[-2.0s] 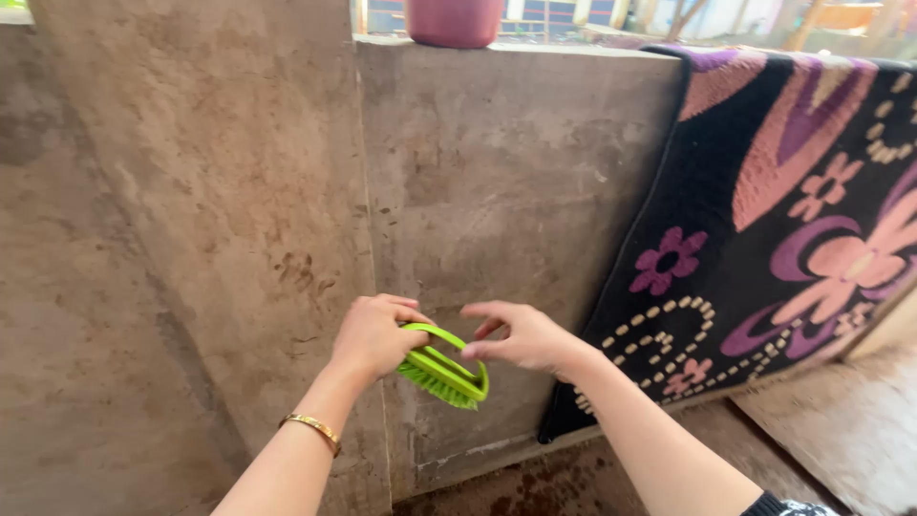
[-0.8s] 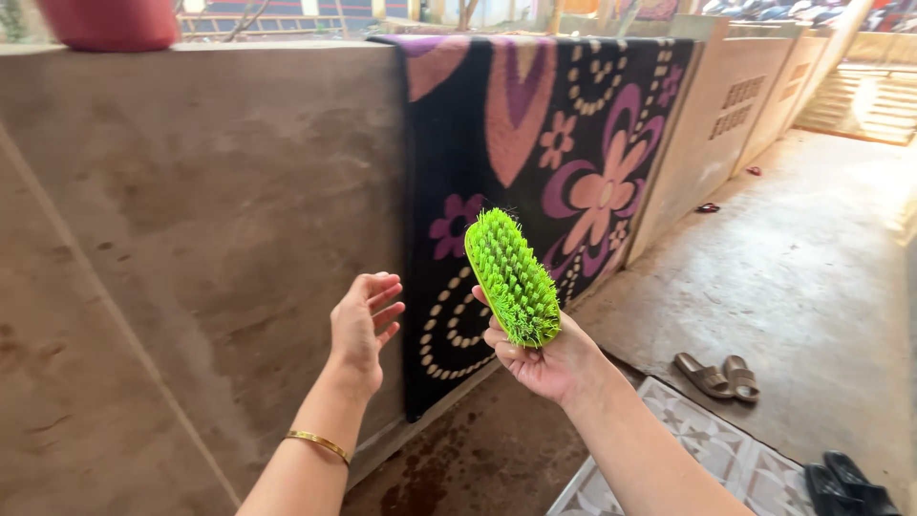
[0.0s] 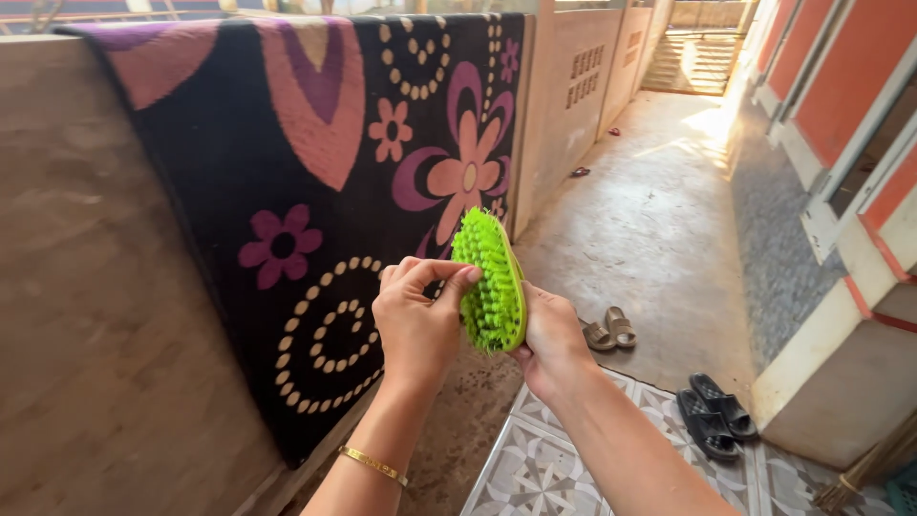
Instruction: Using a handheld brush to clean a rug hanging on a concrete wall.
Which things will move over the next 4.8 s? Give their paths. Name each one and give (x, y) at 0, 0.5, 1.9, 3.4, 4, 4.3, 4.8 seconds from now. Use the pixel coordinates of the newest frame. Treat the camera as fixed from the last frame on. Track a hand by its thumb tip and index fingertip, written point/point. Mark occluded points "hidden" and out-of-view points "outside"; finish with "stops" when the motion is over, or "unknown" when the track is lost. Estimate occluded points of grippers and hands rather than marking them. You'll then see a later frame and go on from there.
green scrub brush: (489, 281) (544, 225) (511, 177) (524, 184) (555, 227) (545, 233) (538, 249)
left hand: (474, 271)/(465, 265) (466, 174)/(476, 186) (300, 351)/(291, 366) (444, 175)/(457, 200) (372, 305)/(337, 304) (279, 297)/(251, 317) (207, 276)/(211, 288)
right hand: (515, 274)/(495, 287) (569, 220)/(554, 228) (522, 175)/(519, 179) (507, 164)/(506, 174) (536, 206)/(552, 204) (545, 231)/(544, 213) (532, 241)/(538, 238)

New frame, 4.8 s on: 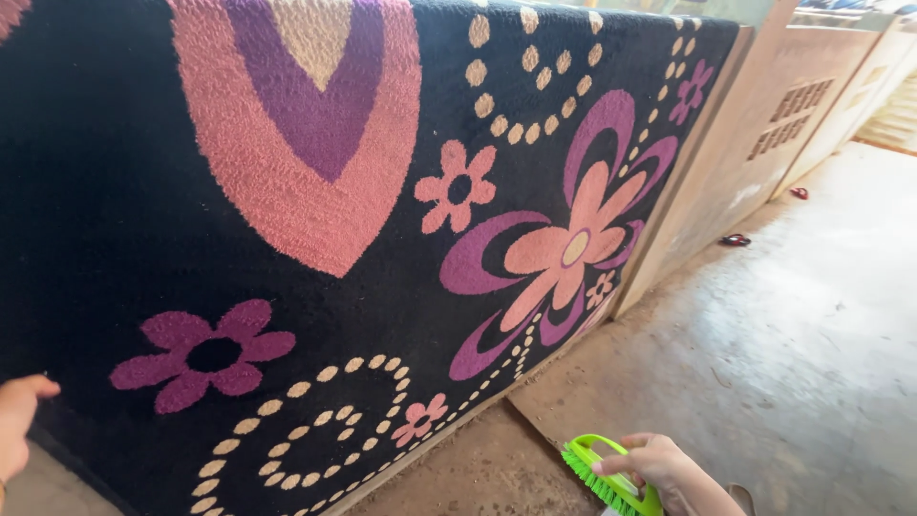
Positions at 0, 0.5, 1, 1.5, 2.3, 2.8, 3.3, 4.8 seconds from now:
green scrub brush: (609, 479) (527, 478) (495, 480) outside (372, 491) (364, 477) (403, 402) (487, 377)
black floral rug: (401, 277) (389, 274) (377, 280) (410, 321) (444, 331) (456, 318) (455, 313) (415, 301)
left hand: (65, 370)/(72, 385) (133, 455)/(106, 476) (171, 490)/(180, 481) outside outside outside outside outside
right hand: (600, 467)/(618, 446) (525, 476)/(530, 471) (504, 462)/(480, 462) outside outside/(417, 436) (335, 506)/(413, 441) (373, 427)/(450, 379) (469, 393)/(512, 364)

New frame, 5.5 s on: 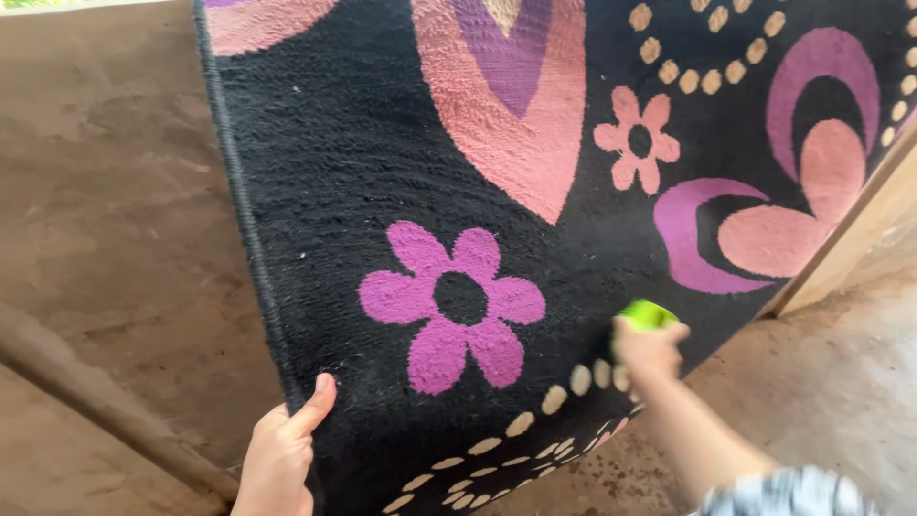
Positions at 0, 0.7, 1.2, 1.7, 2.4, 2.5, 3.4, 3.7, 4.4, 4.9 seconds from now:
green scrub brush: (645, 321) (528, 274) (694, 363) (640, 384) (651, 281) (634, 275) (574, 285) (468, 432) (554, 398) (560, 383)
black floral rug: (602, 235) (605, 221) (600, 221) (609, 222) (602, 231) (587, 228) (586, 219) (579, 231) (623, 242) (640, 237)
left hand: (323, 378)/(348, 377) (328, 382)/(354, 387) (332, 380)/(360, 391) (333, 380)/(361, 389) (345, 384)/(368, 392) (344, 384)/(364, 391) (341, 389)/(363, 390) (346, 411)/(355, 402) (341, 416)/(345, 410) (418, 380)/(308, 332)
right hand: (619, 318)/(666, 332) (507, 301)/(566, 258) (671, 358)/(674, 368) (646, 385)/(616, 382) (647, 271)/(616, 286) (627, 266)/(608, 291) (574, 319)/(557, 294) (522, 441)/(456, 417) (583, 420)/(556, 374) (588, 404)/(563, 362)

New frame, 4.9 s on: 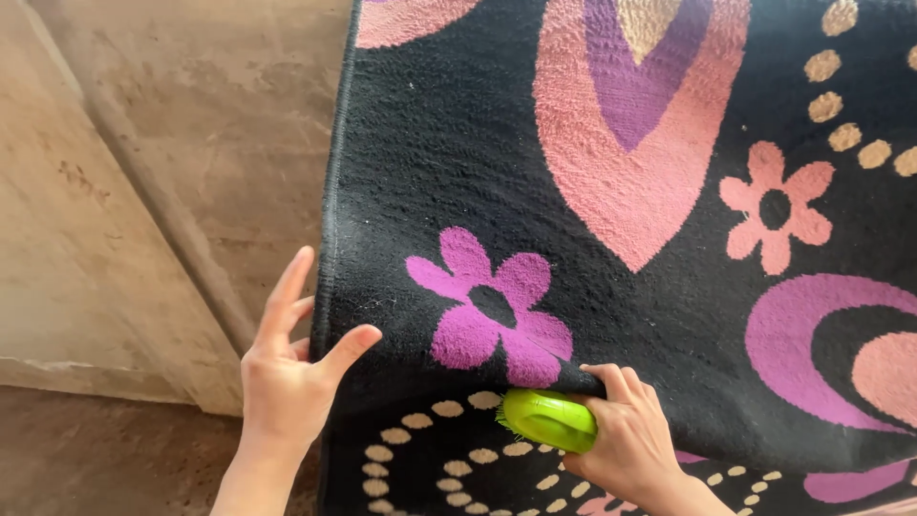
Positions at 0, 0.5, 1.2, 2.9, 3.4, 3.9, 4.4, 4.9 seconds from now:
green scrub brush: (547, 420) (544, 419) (531, 425) (525, 428) (489, 413) (537, 419) (520, 379) (355, 311)
black floral rug: (698, 294) (694, 297) (679, 295) (689, 304) (695, 314) (704, 300) (562, 230) (562, 230)
left hand: (373, 331)/(299, 250) (216, 268)/(222, 272) outside/(120, 216) (441, 286)/(390, 190) (683, 409)/(619, 314) (582, 331)/(529, 300) (133, 232)/(344, 208) outside/(94, 175)
right hand: (570, 457)/(558, 400) (566, 453)/(562, 402) (554, 448)/(545, 406) (541, 452)/(544, 412) (533, 446)/(537, 400) (569, 453)/(565, 412) (536, 421)/(534, 380) (349, 328)/(351, 306)

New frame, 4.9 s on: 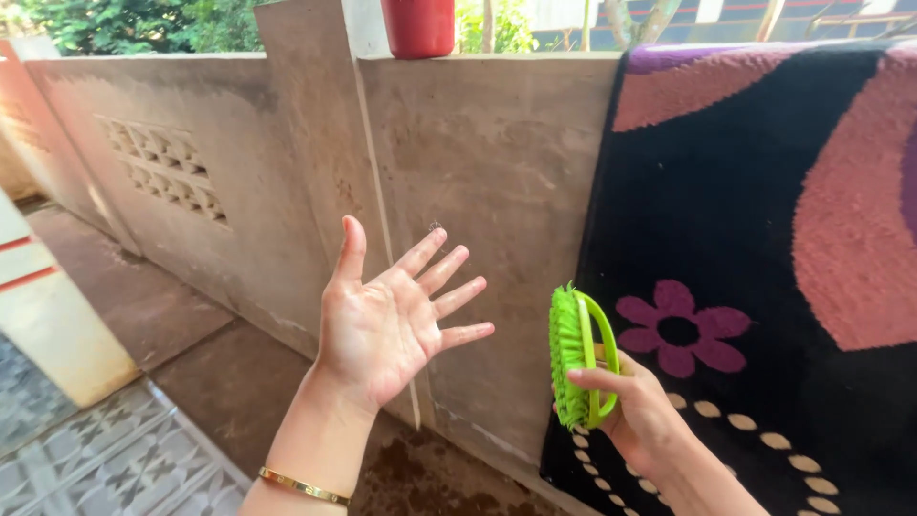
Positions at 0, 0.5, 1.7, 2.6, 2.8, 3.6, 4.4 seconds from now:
green scrub brush: (580, 357) (485, 352) (465, 124) (471, 121) (471, 123) (464, 154) (394, 218)
left hand: (340, 220)/(447, 233) (310, 81)/(401, 118) (458, 94)/(459, 35) (427, 85)/(423, 31) (328, 107)/(341, 108) (313, 252)/(334, 276) (320, 202)/(318, 208)
right hand: (577, 371)/(574, 351) (506, 295)/(474, 323) (472, 80)/(475, 99) (440, 92)/(466, 43) (440, 95)/(466, 47) (438, 132)/(469, 57) (366, 185)/(394, 165)

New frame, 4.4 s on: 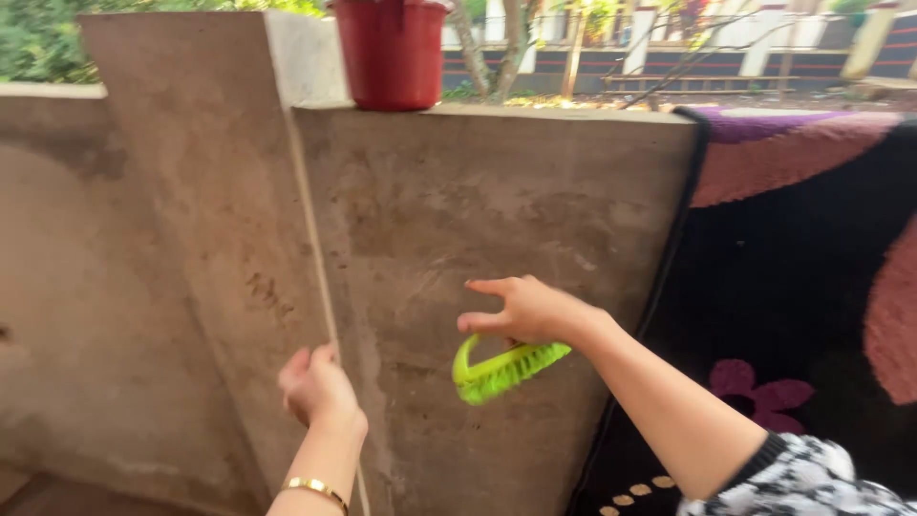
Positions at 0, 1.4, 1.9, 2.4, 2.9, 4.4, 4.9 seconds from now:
green scrub brush: (509, 367) (570, 439) (574, 450) (573, 387) (608, 298) (544, 244) (627, 241)
left hand: (326, 343)/(312, 347) (502, 104)/(494, 107) (478, 111)/(490, 101) (446, 18)/(481, 71) (526, 163)/(526, 179) (495, 171)/(519, 145) (480, 158)/(488, 145)
right hand: (461, 328)/(466, 279) (531, 387)/(541, 314) (534, 401)/(544, 330) (541, 327)/(547, 264) (593, 220)/(538, 192) (512, 207)/(541, 135) (590, 190)/(629, 162)

